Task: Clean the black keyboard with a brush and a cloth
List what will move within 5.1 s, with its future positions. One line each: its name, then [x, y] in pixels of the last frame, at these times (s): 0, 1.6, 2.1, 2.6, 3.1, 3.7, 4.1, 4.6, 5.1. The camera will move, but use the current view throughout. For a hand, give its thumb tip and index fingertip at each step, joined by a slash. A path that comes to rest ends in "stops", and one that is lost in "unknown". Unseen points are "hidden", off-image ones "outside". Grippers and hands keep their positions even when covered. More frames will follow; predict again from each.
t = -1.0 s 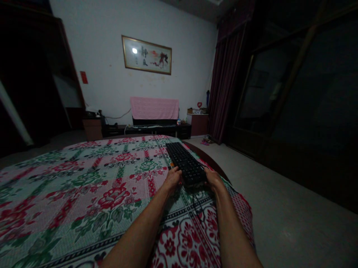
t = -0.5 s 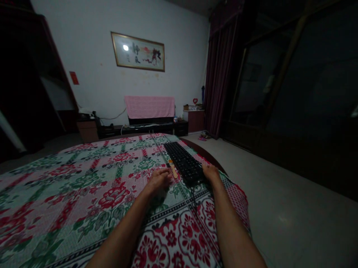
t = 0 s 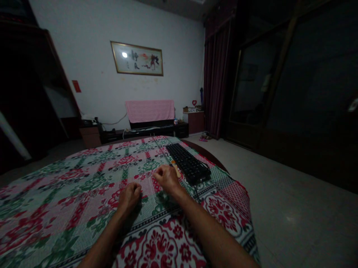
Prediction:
left hand: [140, 188]/[142, 188] [132, 187]/[134, 194] [133, 186]/[135, 195] [132, 187]/[134, 195] [132, 184]/[135, 192] [129, 184]/[133, 188] [128, 186]/[132, 190] [129, 187]/[132, 187] [129, 187]/[132, 186]
right hand: [156, 173]/[156, 175] [133, 194]/[129, 195] [132, 194]/[129, 195] [132, 195]/[128, 195] [132, 194]/[129, 197] [131, 194]/[130, 199] [130, 195]/[129, 198] [133, 196]/[130, 197] [134, 197]/[130, 196]

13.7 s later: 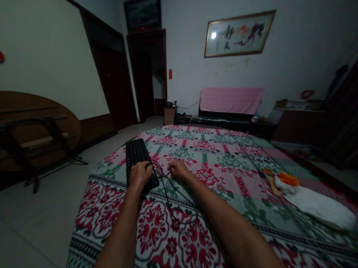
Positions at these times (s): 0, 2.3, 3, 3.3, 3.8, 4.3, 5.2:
black wired keyboard: [139, 161] [133, 169] stops
left hand: [150, 165]/[148, 162] [156, 159]/[154, 156] [188, 178]/[184, 179] [188, 174]/[184, 177] [189, 173]/[186, 175] stops
right hand: [173, 169]/[168, 170] [168, 201]/[167, 195] [202, 194]/[197, 193] [202, 195]/[199, 195] [204, 187]/[205, 189] [207, 181]/[204, 184] [207, 182]/[202, 182]

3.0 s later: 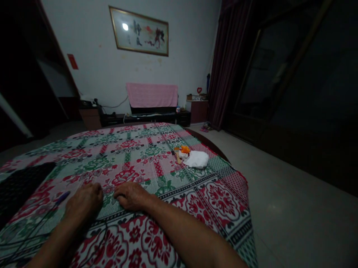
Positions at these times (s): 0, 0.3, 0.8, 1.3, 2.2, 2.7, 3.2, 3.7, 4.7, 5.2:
black wired keyboard: [14, 191] [14, 191] [14, 191] [14, 191] [14, 191] [14, 191] [14, 191] [14, 191] outside outside
left hand: [101, 189]/[100, 193] [101, 185]/[99, 190] [102, 183]/[103, 186] [101, 183]/[103, 184] [100, 184]/[103, 184] [101, 184]/[103, 183] [100, 185]/[104, 183] [51, 183]/[56, 176] outside unknown
right hand: [118, 198]/[114, 200] [119, 198]/[116, 201] [119, 190]/[120, 191] [119, 183]/[119, 187] [121, 183]/[117, 185] [121, 182]/[117, 184] [122, 183]/[118, 184] [125, 184]/[119, 185] [26, 233]/[29, 216] [41, 219]/[55, 197]

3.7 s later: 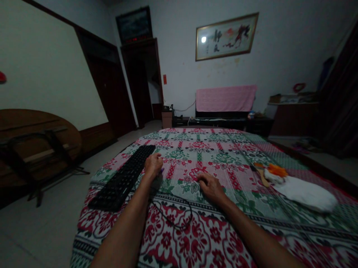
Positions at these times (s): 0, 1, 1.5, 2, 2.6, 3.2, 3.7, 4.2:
black wired keyboard: [128, 173] [136, 171] [145, 173] [172, 173] [198, 170] [198, 168] [200, 169] [202, 170]
left hand: [159, 160]/[161, 156] [132, 168]/[125, 171] unknown
right hand: [202, 182]/[196, 180] [151, 185]/[150, 175] [157, 180]/[160, 169] [190, 171]/[188, 166] [215, 167]/[214, 169] [214, 166]/[215, 165] [236, 165]/[238, 166] [241, 170]/[246, 179]

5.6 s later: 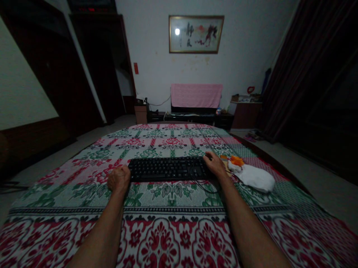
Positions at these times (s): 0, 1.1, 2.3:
left hand: [124, 166]/[124, 171] [132, 166]/[129, 164] [132, 166]/[129, 165]
right hand: [205, 156]/[205, 153] [216, 153]/[213, 149] [206, 158]/[205, 160]

